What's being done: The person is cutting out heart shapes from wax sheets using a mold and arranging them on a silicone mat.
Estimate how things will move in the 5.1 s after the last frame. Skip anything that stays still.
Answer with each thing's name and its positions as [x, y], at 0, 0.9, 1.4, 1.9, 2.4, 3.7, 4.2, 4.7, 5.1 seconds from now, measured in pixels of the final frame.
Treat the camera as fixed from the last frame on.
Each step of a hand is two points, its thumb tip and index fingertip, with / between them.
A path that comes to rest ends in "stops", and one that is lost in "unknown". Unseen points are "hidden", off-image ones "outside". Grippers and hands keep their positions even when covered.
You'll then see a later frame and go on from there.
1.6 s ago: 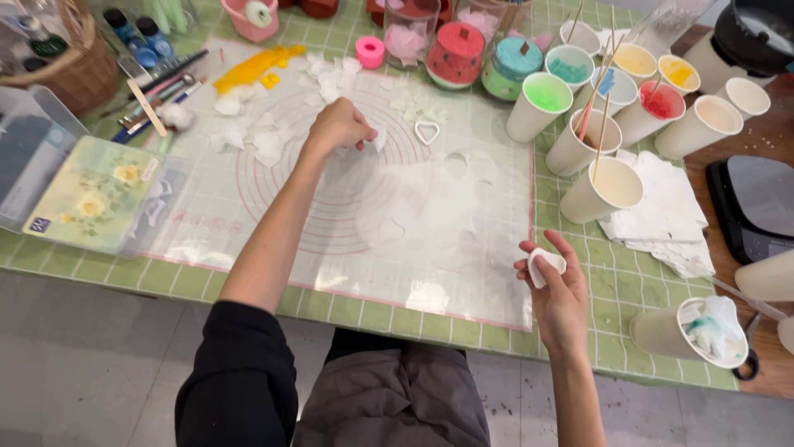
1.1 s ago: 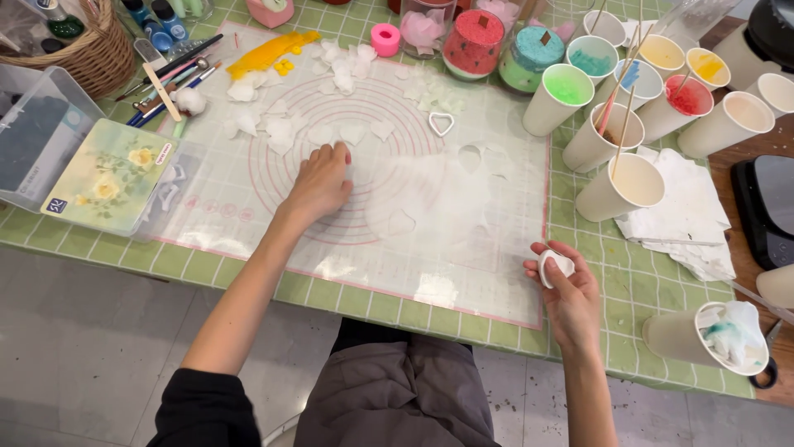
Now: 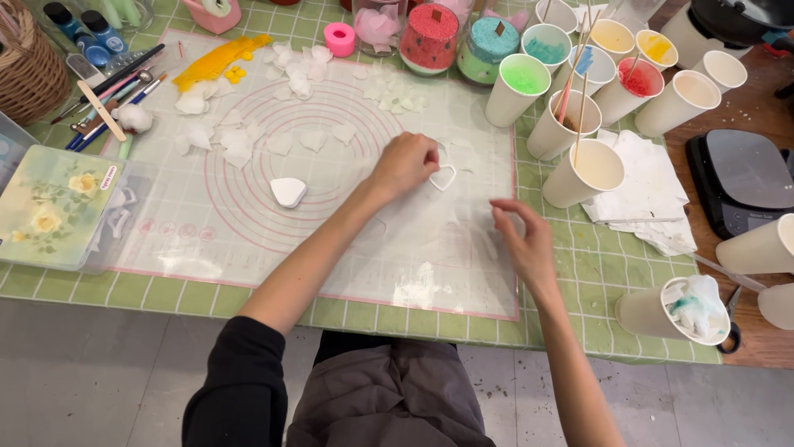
white heart-shaped cutter: [442, 178] [441, 184] [442, 179] [442, 177] [444, 173] [458, 180] stops
left hand: [437, 164]/[434, 164] [432, 168]/[432, 166] [438, 193]/[435, 172] [429, 186]/[423, 187] [427, 181]/[419, 186] [442, 195]/[453, 172] [444, 197]/[449, 171] [443, 184]/[450, 165] [437, 191]/[454, 164]
right hand: [496, 213]/[491, 203] [446, 197]/[453, 176] [447, 196]/[450, 176] [443, 192]/[449, 183] [442, 186]/[451, 181] [469, 245]/[484, 179] [470, 250]/[481, 176] [470, 251]/[481, 178] [469, 213]/[478, 175]

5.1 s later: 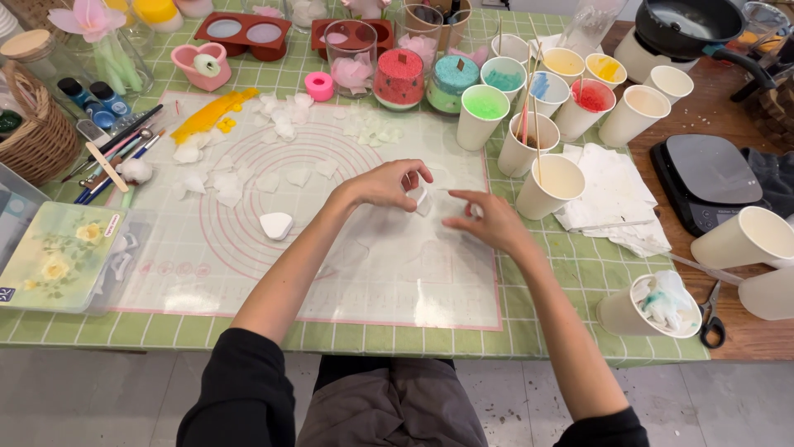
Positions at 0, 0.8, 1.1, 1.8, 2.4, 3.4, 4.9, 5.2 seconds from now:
white heart-shaped cutter: [419, 195] [265, 260] [238, 276] stops
white petal mold half: [475, 211] [426, 251] [402, 273] [424, 254] [425, 247] hidden [435, 264] [442, 255]
translucent wax heart: [423, 204] hidden hidden [385, 246] [384, 245] [413, 238] stops
left hand: [413, 210]/[427, 184] [311, 263]/[312, 226] [344, 257]/[338, 245] [408, 249]/[408, 248] [412, 244]/[407, 241] [401, 240]/[395, 238] [405, 245]/[398, 244] [405, 246]/[398, 243]
right hand: [445, 227]/[450, 191] [399, 252]/[395, 262] [393, 248]/[383, 264] [431, 241]/[417, 234] [446, 225]/[416, 221] [425, 240]/[425, 242] [428, 253]/[417, 254] [420, 250]/[419, 259]

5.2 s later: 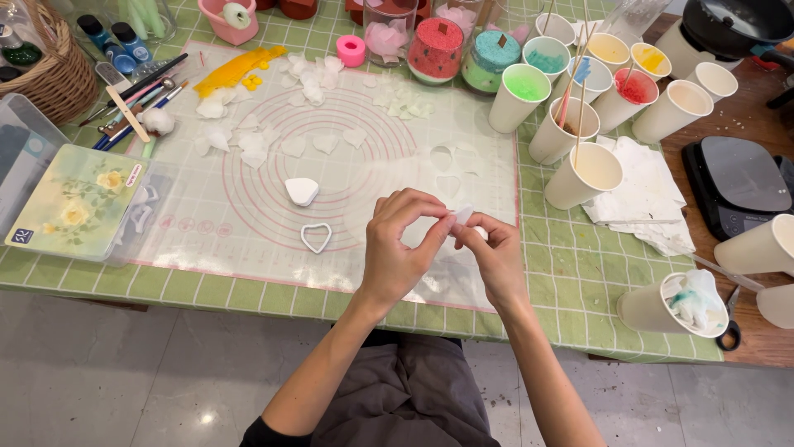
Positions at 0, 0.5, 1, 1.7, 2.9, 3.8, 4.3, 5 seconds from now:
white petal mold half: [479, 235] [470, 237] [476, 242] [487, 222] [479, 224] [477, 224] [462, 223] [486, 212]
white petal mold half: [300, 190] [300, 190] [300, 190] [300, 190] [300, 190] [300, 190] [314, 186] [485, 215]
left hand: [452, 222]/[445, 218] [443, 215]/[438, 214] [434, 213]/[434, 214] [479, 221]/[474, 216] [469, 214]/[462, 190] [469, 222]/[472, 215] [306, 202]/[321, 170] [498, 233]/[473, 202]
right hand: [456, 228]/[453, 237] [476, 220]/[456, 224] [508, 201]/[500, 242] [542, 198]/[476, 191] [497, 212]/[473, 191] [500, 209]/[467, 196] [488, 211]/[461, 203] [508, 220]/[487, 197]

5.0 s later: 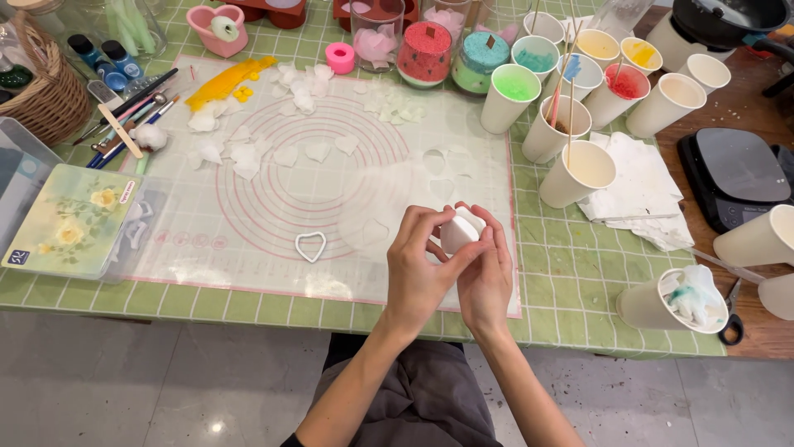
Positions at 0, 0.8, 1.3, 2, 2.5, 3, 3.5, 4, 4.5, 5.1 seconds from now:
white petal mold half: [471, 222] [477, 234] [477, 247] [482, 244] [492, 231] [488, 236] [483, 240] [479, 213] [485, 212] [477, 214]
white petal mold half: [457, 235] [470, 247] [470, 258] [477, 252] [490, 242] [484, 247] [480, 249] [493, 222] [498, 223] [486, 227]
left hand: [482, 243]/[457, 213] [469, 255]/[457, 206] [461, 267]/[471, 236] [479, 288]/[473, 241] [497, 288]/[478, 211] [482, 262]/[480, 234] [486, 256]/[479, 240] [490, 237]/[486, 209] [486, 249]/[488, 205] [484, 232]/[482, 214]
right hand: [493, 229]/[472, 207] [478, 259]/[488, 219] [475, 269]/[483, 231] [484, 262]/[487, 236] [506, 251]/[502, 226] [506, 259]/[497, 228] [490, 257]/[486, 233] [491, 232]/[491, 204] [492, 232]/[495, 202] [488, 236]/[492, 212]

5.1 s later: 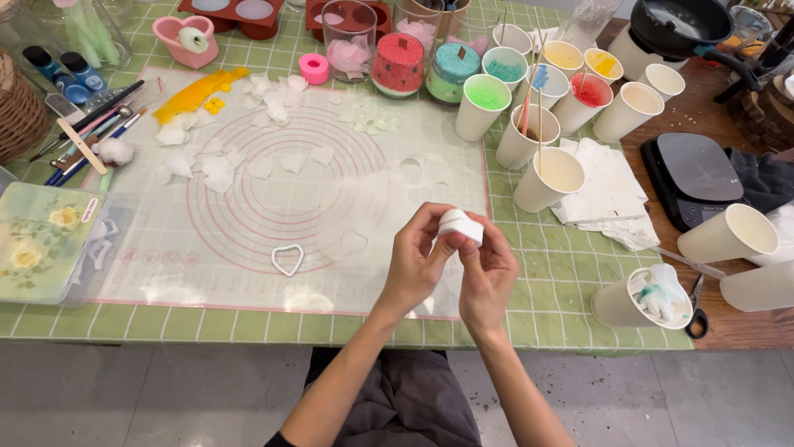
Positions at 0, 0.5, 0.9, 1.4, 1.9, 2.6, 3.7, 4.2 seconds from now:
white petal mold half: [455, 219] [458, 214] [458, 214] [456, 213] [464, 224] [469, 237] [469, 240] [465, 244]
white petal mold half: [463, 231] [465, 226] [463, 227] [461, 224] [449, 223] [450, 234] [451, 240] [446, 232]
left hand: [462, 236]/[460, 218] [462, 237]/[453, 193] [466, 231]/[463, 220] [465, 231]/[461, 216] [453, 246]/[461, 207] [458, 253]/[454, 220] [456, 258]/[451, 228] [446, 251]/[441, 219]
right hand: [466, 240]/[470, 216] [470, 235]/[472, 206] [472, 237]/[473, 214] [470, 232]/[468, 208] [482, 232]/[463, 209] [469, 243]/[466, 222] [469, 244]/[465, 228] [478, 244]/[471, 224]

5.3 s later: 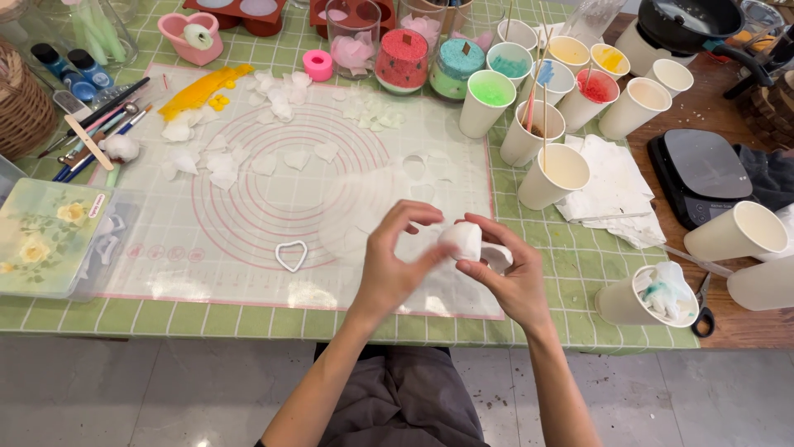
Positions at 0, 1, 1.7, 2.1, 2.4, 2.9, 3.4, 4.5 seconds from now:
white petal mold half: [495, 256] [504, 253] [497, 269] [479, 272] [488, 258] [513, 260] [511, 261] [508, 265]
white petal mold half: [463, 241] [478, 246] [494, 248] [474, 257] [468, 264] [491, 265] [490, 268] [484, 269]
translucent wax heart: hidden [451, 239] [446, 238] [443, 224] [454, 224] [465, 244] [453, 249] [465, 231]
left hand: [455, 247]/[441, 221] [438, 239]/[439, 236] [424, 229]/[431, 230] [433, 229]/[431, 207] [446, 231]/[446, 218] [463, 245]/[465, 236] [462, 233]/[465, 230] [458, 230]/[468, 207]
right hand: [458, 267]/[467, 219] [480, 268]/[476, 219] [519, 256]/[477, 217] [481, 248]/[479, 229] [467, 241]/[465, 218] [476, 245]/[472, 240] [473, 247]/[469, 240] [478, 244]/[478, 224]

